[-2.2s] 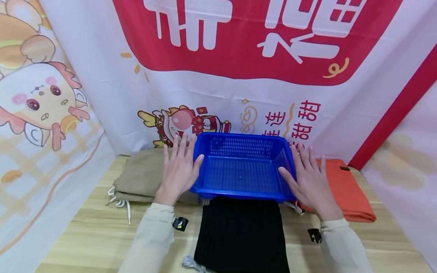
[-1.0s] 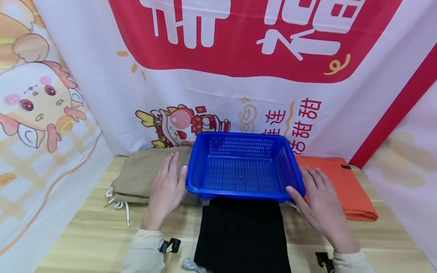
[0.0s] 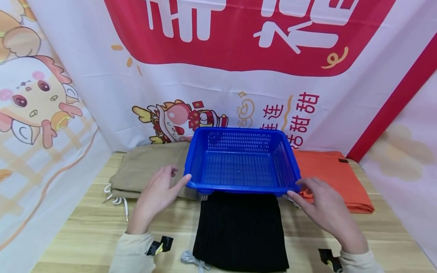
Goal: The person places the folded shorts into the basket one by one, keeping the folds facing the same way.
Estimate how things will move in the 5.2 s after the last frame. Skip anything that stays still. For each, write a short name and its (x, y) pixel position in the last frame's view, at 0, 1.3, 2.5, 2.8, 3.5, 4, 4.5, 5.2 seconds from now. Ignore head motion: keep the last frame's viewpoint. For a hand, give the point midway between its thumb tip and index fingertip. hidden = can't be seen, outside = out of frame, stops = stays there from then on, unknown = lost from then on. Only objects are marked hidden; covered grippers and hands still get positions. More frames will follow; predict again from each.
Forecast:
left hand: (181, 171) (202, 209) (209, 204) (210, 201) (213, 202) (213, 204) (214, 208) (214, 204)
right hand: (288, 190) (273, 204) (264, 199) (264, 199) (263, 196) (263, 198) stops

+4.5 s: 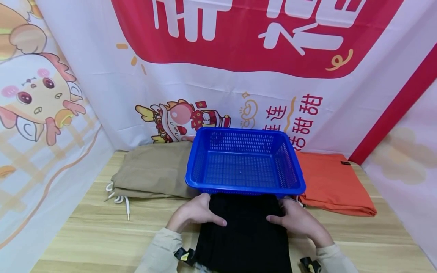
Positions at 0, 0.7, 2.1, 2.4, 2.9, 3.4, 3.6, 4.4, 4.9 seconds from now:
folded black shorts: (244, 234) (245, 236) (247, 231) (247, 222) (249, 206) (249, 202) (247, 201) (251, 195) (251, 184)
left hand: (216, 208) (217, 204) (219, 198) (213, 193) (216, 182) (216, 173) (216, 173) (219, 165) (224, 165)
right hand: (265, 199) (267, 200) (273, 197) (276, 196) (279, 180) (281, 174) (280, 178) (280, 175) (281, 163)

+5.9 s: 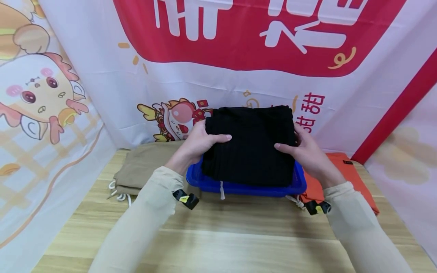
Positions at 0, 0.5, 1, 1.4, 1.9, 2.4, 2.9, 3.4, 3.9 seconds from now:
folded black shorts: (250, 147) (250, 148) (248, 156) (246, 158) (245, 160) (245, 163) (245, 165) stops
left hand: (224, 129) (225, 133) (217, 139) (216, 141) (218, 146) (218, 149) (215, 151) (216, 155) (228, 154)
right hand: (274, 131) (272, 133) (269, 142) (269, 144) unknown

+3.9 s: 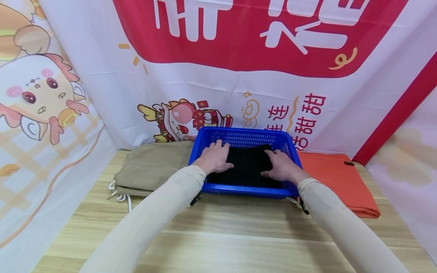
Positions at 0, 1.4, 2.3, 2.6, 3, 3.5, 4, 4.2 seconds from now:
left hand: (228, 155) (223, 172) (225, 163) (221, 160) (215, 160) (206, 166) (187, 164) (171, 158)

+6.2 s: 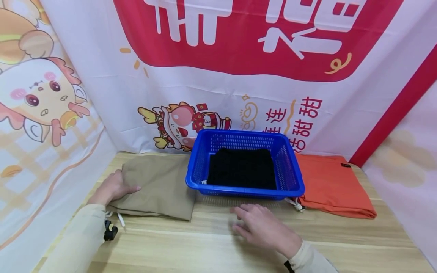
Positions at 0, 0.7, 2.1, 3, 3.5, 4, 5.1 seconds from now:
folded khaki shorts: (156, 186) (146, 212) (189, 233) (219, 238) (225, 240) (227, 241) (235, 236)
left hand: (127, 181) (119, 192) (157, 212) (185, 216) (193, 218) (200, 217) (204, 214)
right hand: (228, 220) (228, 222) (238, 225) (256, 217) (256, 215) (256, 212) (271, 216)

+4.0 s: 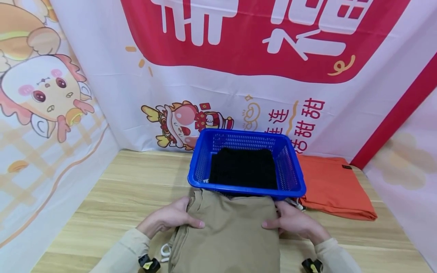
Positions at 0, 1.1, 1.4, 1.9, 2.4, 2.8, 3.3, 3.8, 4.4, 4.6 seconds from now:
folded khaki shorts: (228, 239) (237, 234) (238, 233) (241, 220) (242, 203) (248, 185) (253, 157) (254, 150) (252, 154) (250, 155)
left hand: (202, 215) (206, 212) (206, 211) (205, 196) (203, 174) (205, 155) (210, 129) (213, 123) (217, 130) (219, 132)
right hand: (258, 211) (272, 216) (275, 216) (280, 209) (283, 197) (287, 173) (291, 146) (289, 135) (282, 138) (280, 139)

